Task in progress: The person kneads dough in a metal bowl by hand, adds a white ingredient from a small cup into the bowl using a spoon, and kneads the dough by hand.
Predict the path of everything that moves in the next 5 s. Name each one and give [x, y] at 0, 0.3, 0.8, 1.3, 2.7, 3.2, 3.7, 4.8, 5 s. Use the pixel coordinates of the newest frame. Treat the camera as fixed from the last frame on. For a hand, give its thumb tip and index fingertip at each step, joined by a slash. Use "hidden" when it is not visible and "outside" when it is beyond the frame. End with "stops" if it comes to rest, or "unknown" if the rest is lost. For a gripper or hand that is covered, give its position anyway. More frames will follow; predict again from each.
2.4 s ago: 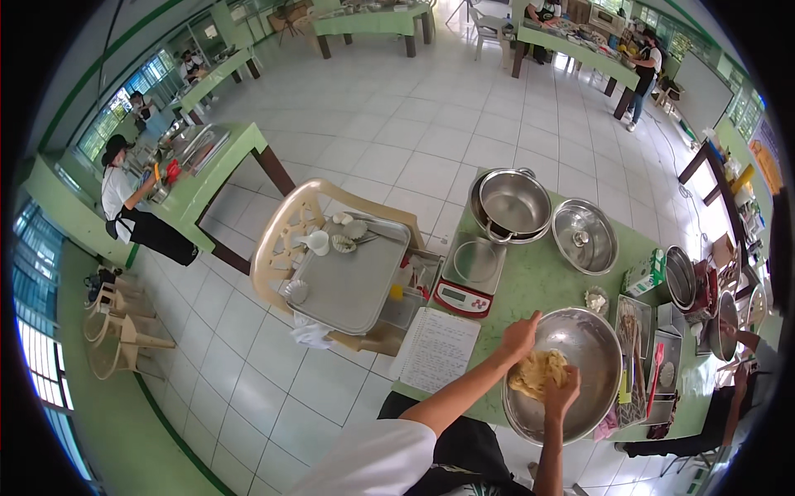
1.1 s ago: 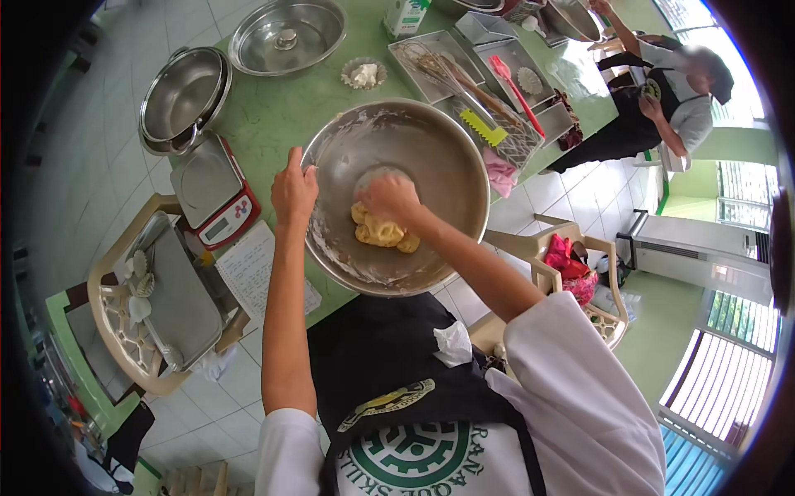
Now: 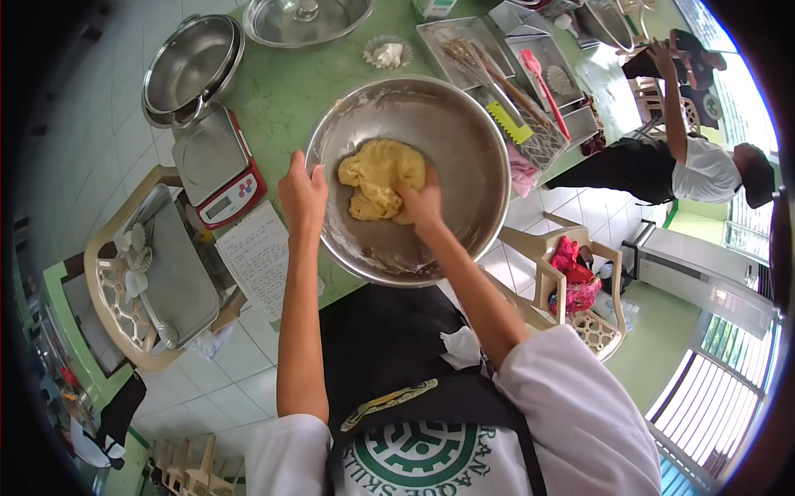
yellow dough: [381, 180] [392, 209] [415, 220] [388, 189] [390, 193] [389, 226] [398, 208] [387, 194] [381, 185]
large steel mixing bowl: [407, 181] [401, 181] [421, 194] [396, 193] [411, 185] [408, 190] [410, 188] [401, 177] [400, 178]
left hand: [316, 165]/[303, 159] [312, 164]/[297, 154] [332, 163]/[320, 156] [308, 174]/[288, 158] [323, 170]/[310, 171] [318, 168]/[305, 161] [324, 176]/[312, 176] [308, 172]/[292, 159] [310, 171]/[297, 166]
right hand: [400, 176]/[414, 167] [404, 215]/[412, 183] [381, 205]/[385, 204] [373, 164]/[385, 152] [391, 148]/[389, 150] [372, 204]/[386, 203] [382, 183]/[391, 191] [392, 217]/[397, 200] [371, 205]/[379, 207]

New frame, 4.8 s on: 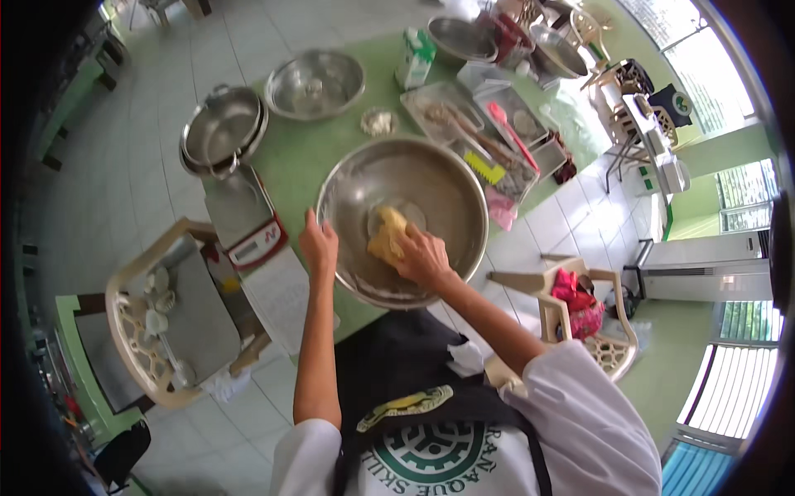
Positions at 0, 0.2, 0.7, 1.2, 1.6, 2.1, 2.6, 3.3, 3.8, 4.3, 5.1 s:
yellow dough: [390, 236] [385, 231] [387, 223] [389, 229] [398, 264] [394, 251] [392, 243] [404, 257] [397, 248] [388, 253] [388, 235]
large steel mixing bowl: [401, 223] [399, 222] [401, 231] [410, 228] [408, 233] [411, 234] [414, 236] [400, 238] [405, 237] [403, 234] [403, 230]
left hand: [325, 222]/[311, 212] [327, 220]/[316, 215] [331, 231]/[317, 228] [336, 220]/[322, 209] [332, 221]/[321, 214] [343, 223]/[335, 221] [340, 218]/[326, 204] [332, 231]/[321, 227] [326, 233]/[314, 225] [324, 224]/[308, 212] [335, 236]/[325, 235]
right hand: [396, 254]/[398, 240] [378, 248]/[384, 250] [371, 220]/[369, 212] [400, 236]/[407, 226] [403, 272]/[408, 256] [383, 209]/[388, 211] [406, 252]/[417, 236] [363, 241]/[368, 242] [408, 219]/[414, 208] [396, 280]/[399, 260] [379, 220]/[382, 214]

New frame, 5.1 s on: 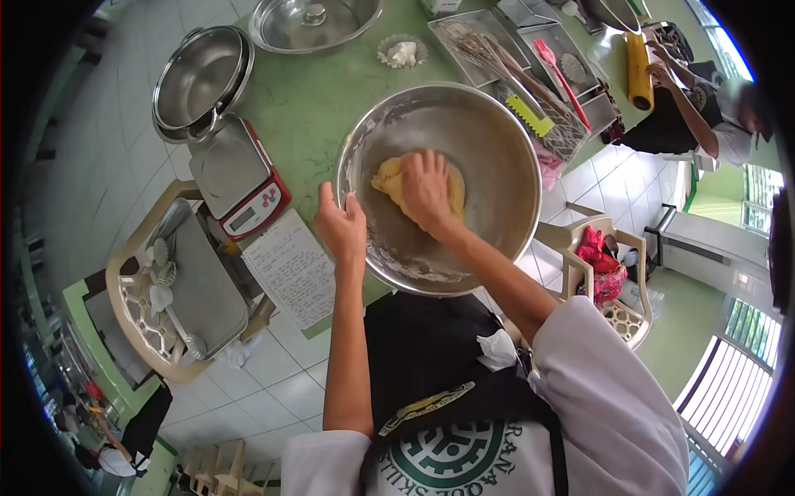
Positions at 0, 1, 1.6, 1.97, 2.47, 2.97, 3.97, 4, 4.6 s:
large steel mixing bowl: [439, 188] [431, 174] [433, 172] [429, 175] [437, 174] [436, 173] [431, 177] stops
left hand: [351, 194]/[338, 193] [347, 190]/[333, 187] [342, 174]/[328, 170] [344, 173]/[330, 172] [345, 172]/[333, 169] [343, 173]/[328, 176] [378, 47]/[376, 47] [389, 46]/[387, 45] [211, 250]/[215, 258]
right hand: [406, 169]/[409, 162] [399, 187]/[411, 194] [388, 176]/[407, 178] [390, 212]/[403, 212] [421, 179]/[431, 188] [404, 191]/[411, 195] [445, 184]/[443, 188] [450, 181]/[449, 183] [445, 173]/[441, 172]

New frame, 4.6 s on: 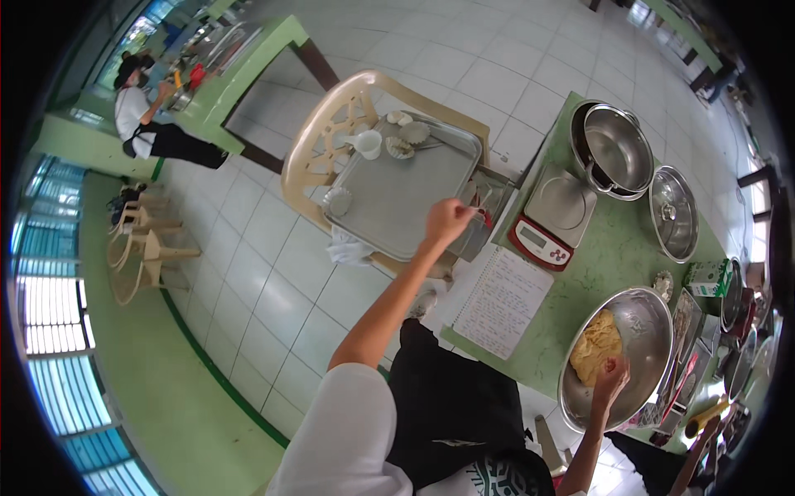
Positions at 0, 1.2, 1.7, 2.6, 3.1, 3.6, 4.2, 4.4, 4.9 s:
small fluted metal cup: [662, 285] [662, 285] [662, 285] [662, 285] [685, 304] [642, 356] [630, 343] [633, 346] [640, 339]
metal spoon: [426, 148] [408, 153] [514, 194] [666, 425] [718, 372] [666, 384] [633, 399] [637, 396] [637, 405]
left hand: [478, 207]/[467, 211] [397, 167]/[397, 173] [443, 169]/[443, 171] [652, 273]/[648, 266] [673, 289]/[675, 291] [651, 319]/[649, 326] [635, 331]/[635, 324] [638, 331]/[638, 324] [645, 306]/[640, 311]
right hand: [610, 364]/[610, 361] [433, 165]/[429, 157] [502, 237]/[509, 232] [634, 440]/[635, 441] [677, 377]/[687, 365] [628, 382]/[635, 371] [601, 394]/[609, 382] [605, 391]/[612, 378] [607, 398]/[611, 387]

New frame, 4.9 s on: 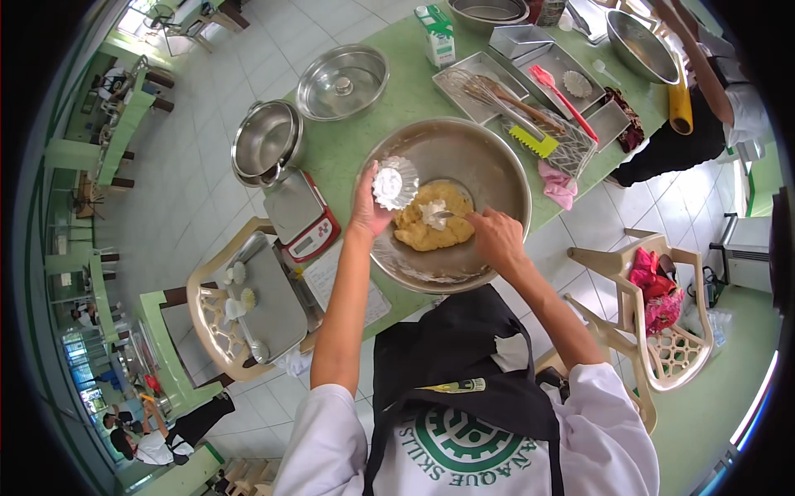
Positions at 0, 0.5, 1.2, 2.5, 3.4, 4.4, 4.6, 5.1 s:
small fluted metal cup: [394, 184] [405, 178] [383, 178] [400, 179] [408, 176] [416, 181] [405, 179] [414, 181]
metal spoon: [452, 216] [429, 201] [459, 206] [429, 172] [426, 188] [438, 195] [447, 206] [428, 201]
left hand: [374, 163]/[393, 161] [385, 158]/[411, 151] [362, 162]/[383, 154] [377, 160]/[399, 155] [380, 160]/[408, 147] [410, 170]/[418, 157] [398, 166]/[407, 154] [403, 165]/[415, 155]
right hand: [478, 225]/[468, 215] [456, 209]/[444, 201] [478, 222]/[477, 224] [456, 207]/[448, 178] [452, 218]/[439, 196] [465, 215]/[452, 200] [473, 227]/[459, 212] [460, 223]/[445, 202]

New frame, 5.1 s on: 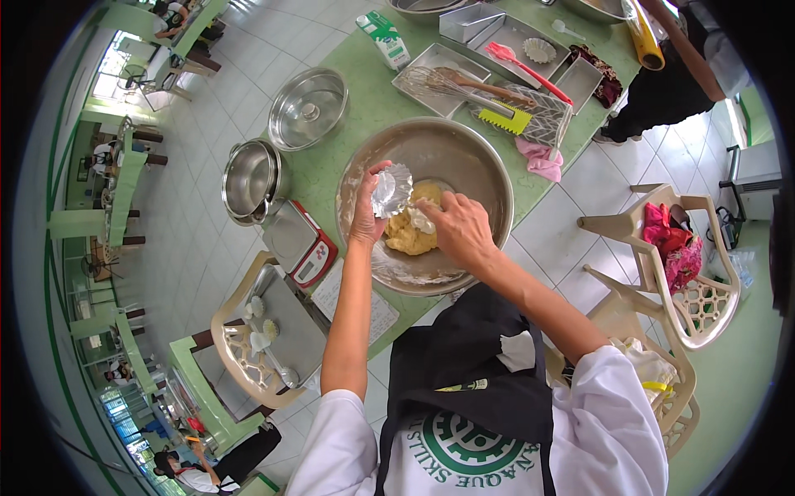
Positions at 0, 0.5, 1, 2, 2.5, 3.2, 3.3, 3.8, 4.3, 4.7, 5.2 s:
small fluted metal cup: [391, 190] [394, 192] [387, 200] [382, 196] [315, 271] [285, 324] [288, 321] [280, 320] stops
metal spoon: [409, 206] [420, 199] [435, 202] [442, 209] [427, 193] hidden hidden hidden [395, 223] [364, 239] [390, 225]
left hand: [377, 176]/[389, 164] [380, 177]/[392, 164] [383, 181]/[392, 174] [367, 176]/[381, 173] [293, 266]/[306, 247] [279, 334]/[282, 326] [282, 330]/[285, 325] [288, 324]/[286, 323] [415, 241]/[422, 252] [372, 259]/[377, 259] [390, 246]/[393, 250]
right hand: [445, 221]/[425, 204] [454, 217]/[436, 202] [461, 211]/[443, 196] [465, 215]/[460, 211] [455, 197]/[454, 195] [467, 198]/[453, 177] [471, 196]/[457, 174] [478, 219]/[472, 201] [416, 252]/[418, 249] [390, 212]/[389, 203] [413, 218]/[405, 210]

